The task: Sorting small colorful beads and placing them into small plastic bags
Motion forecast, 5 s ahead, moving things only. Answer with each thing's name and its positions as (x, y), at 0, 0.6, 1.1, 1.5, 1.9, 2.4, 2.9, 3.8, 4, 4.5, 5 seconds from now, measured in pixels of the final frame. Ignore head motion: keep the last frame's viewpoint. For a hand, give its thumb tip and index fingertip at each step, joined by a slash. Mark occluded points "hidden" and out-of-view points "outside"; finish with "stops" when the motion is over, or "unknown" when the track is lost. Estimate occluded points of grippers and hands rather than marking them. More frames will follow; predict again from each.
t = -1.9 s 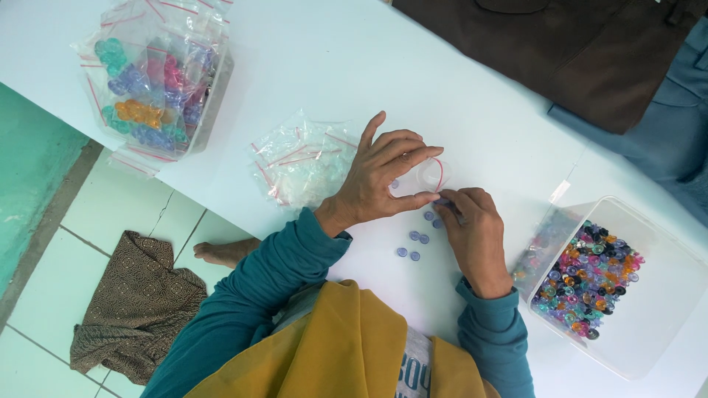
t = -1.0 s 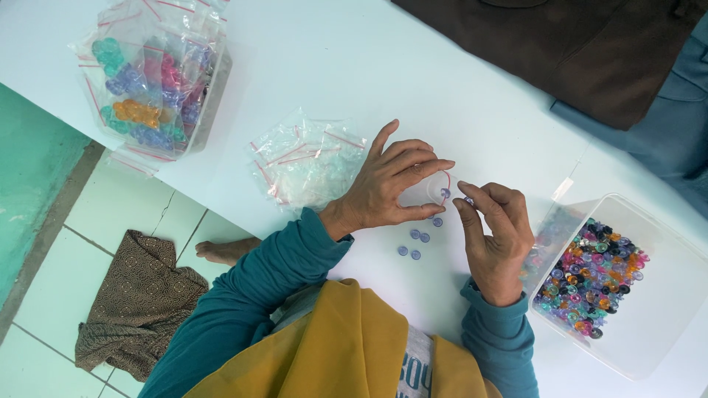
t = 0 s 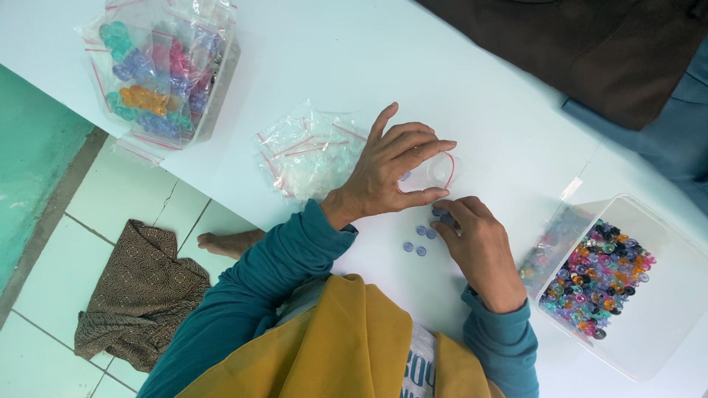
small clear zip bag with red seal: (430, 172) (435, 189) (436, 192) (439, 194) (426, 165) (430, 171) (433, 182) (435, 194) (436, 195) (412, 153) (428, 184)
translucent purple bead: (438, 211) (475, 193) (455, 190) hidden hidden hidden hidden hidden hidden hidden hidden
translucent purple bead: (446, 219) (481, 198) (471, 203) hidden hidden hidden hidden hidden hidden hidden hidden
translucent purple bead: (420, 230) (420, 230) (420, 230) (420, 230) (420, 230) (422, 228) (458, 208) (441, 189) hidden hidden hidden
translucent purple bead: (430, 233) (430, 233) (430, 233) (430, 233) (430, 233) (429, 228) (467, 212) (469, 210) (465, 205) hidden hidden
left hand: (451, 195)/(453, 144) (457, 210)/(463, 163) (457, 212)/(463, 165) (459, 216)/(467, 170) (448, 187)/(447, 134) (449, 193)/(451, 142) (452, 205)/(457, 158) (453, 216)/(461, 171) (454, 217)/(464, 171) (435, 176)/(430, 121) (446, 199)/(449, 158)
right hand: (437, 222)/(440, 207) (475, 197)/(479, 183) (466, 200)/(468, 184) (469, 199)/(475, 183) (434, 225)/(433, 211) (427, 233)/(422, 223) (462, 212)/(466, 201) (461, 209)/(468, 194) (457, 208)/(466, 192) (424, 242)/(424, 225) (413, 259)/(409, 252)

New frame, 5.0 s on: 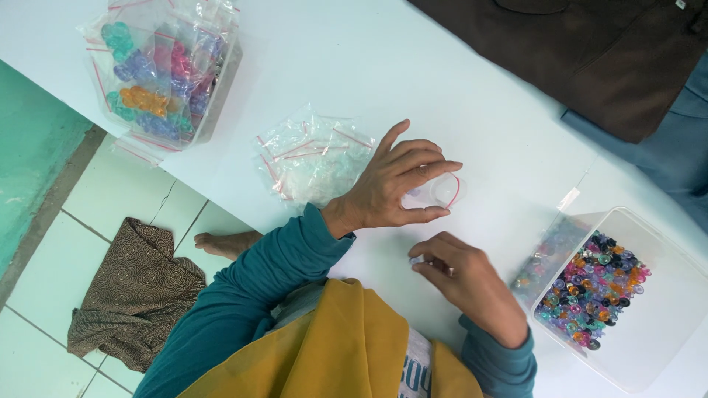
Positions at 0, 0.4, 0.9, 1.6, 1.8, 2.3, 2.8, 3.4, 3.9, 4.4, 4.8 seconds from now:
small clear zip bag with red seal: (434, 191) (443, 208) (443, 208) (445, 210) (448, 208) (464, 207) (483, 194) (478, 191) (471, 182) (454, 193) (464, 186)
translucent purple bead: (414, 261) (469, 226) (467, 221) hidden hidden hidden hidden hidden hidden hidden hidden
translucent purple bead: (420, 259) (474, 227) (473, 224) hidden hidden hidden hidden hidden hidden hidden hidden
left hand: (451, 207)/(456, 167) (458, 225)/(469, 186) (457, 225)/(468, 186) (459, 232)/(472, 189) (464, 235)/(474, 186) (447, 227)/(468, 196) (455, 215)/(468, 184) (456, 215)/(463, 203) (455, 204)/(455, 201) (450, 196)/(434, 210) (453, 199)/(452, 194)
right hand: (416, 266)/(411, 259) (466, 232)/(473, 222) (467, 229)/(474, 214) (477, 226)/(485, 212) (457, 222)/(470, 204) (487, 214)/(504, 192) (478, 209)/(479, 211) (478, 211)/(477, 210) (479, 210)/(480, 208) (458, 211)/(462, 216) (472, 205)/(469, 204)

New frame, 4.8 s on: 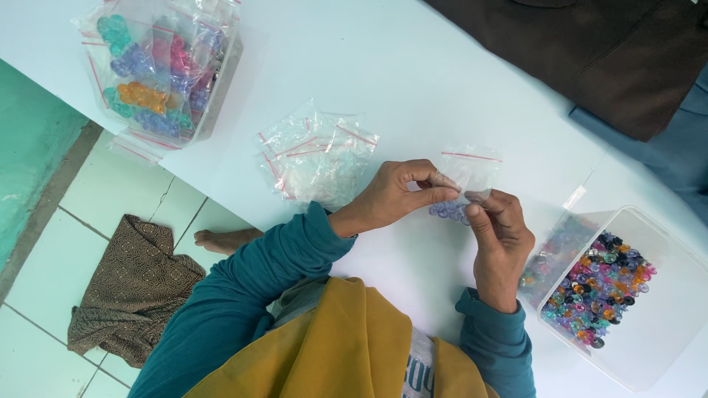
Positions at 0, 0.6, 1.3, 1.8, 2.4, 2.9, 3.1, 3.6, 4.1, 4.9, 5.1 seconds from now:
small clear zip bag with red seal: (466, 182) (481, 197) (487, 203) (487, 193) (472, 202) (480, 195) (474, 195) (474, 199) (473, 196) (474, 199) (476, 203)
left hand: (454, 196)/(453, 192) (453, 204)/(447, 204) (455, 204)/(448, 211) (457, 207)/(452, 199) (453, 202)/(443, 205) (458, 205)/(447, 212) (458, 210)/(451, 212) (459, 214)/(450, 219) (456, 205)/(451, 207) (459, 218)/(451, 219) (460, 222)/(453, 221)
right hand: (473, 202)/(471, 201) (458, 206)/(460, 210) (462, 205)/(465, 211) (474, 202)/(473, 215) (459, 205)/(462, 209) (476, 200)/(472, 203) (469, 202)/(469, 200) (481, 203)/(480, 203) (465, 202)/(466, 211) (491, 201)/(489, 207) (478, 202)/(479, 207)

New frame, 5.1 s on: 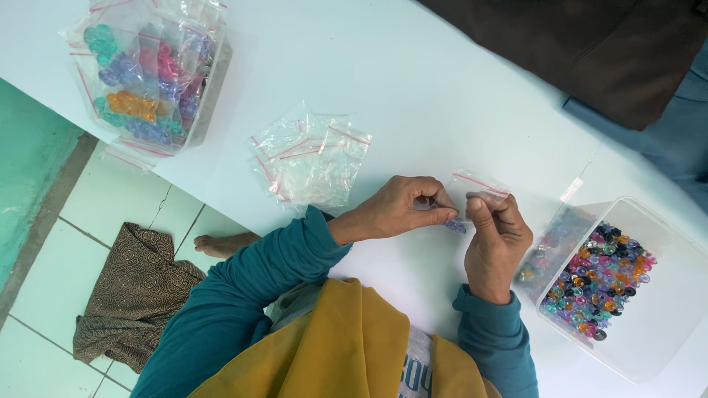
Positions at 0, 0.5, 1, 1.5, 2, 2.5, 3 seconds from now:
small clear zip bag with red seal: (471, 198) (458, 194) (457, 197) (455, 187) (448, 199) (453, 199) (415, 192)
left hand: (456, 217)/(448, 217) (449, 196)/(448, 190) (447, 199)/(441, 202) (445, 193)/(438, 193) (447, 202)/(448, 197) (446, 197)/(444, 196) (406, 180)/(407, 176)
right hand: (473, 197)/(475, 201) (450, 198)/(453, 202) (433, 206)/(438, 209) (469, 196)/(469, 204) (460, 202)/(462, 199) (467, 204)/(470, 202) (432, 203)/(430, 203)

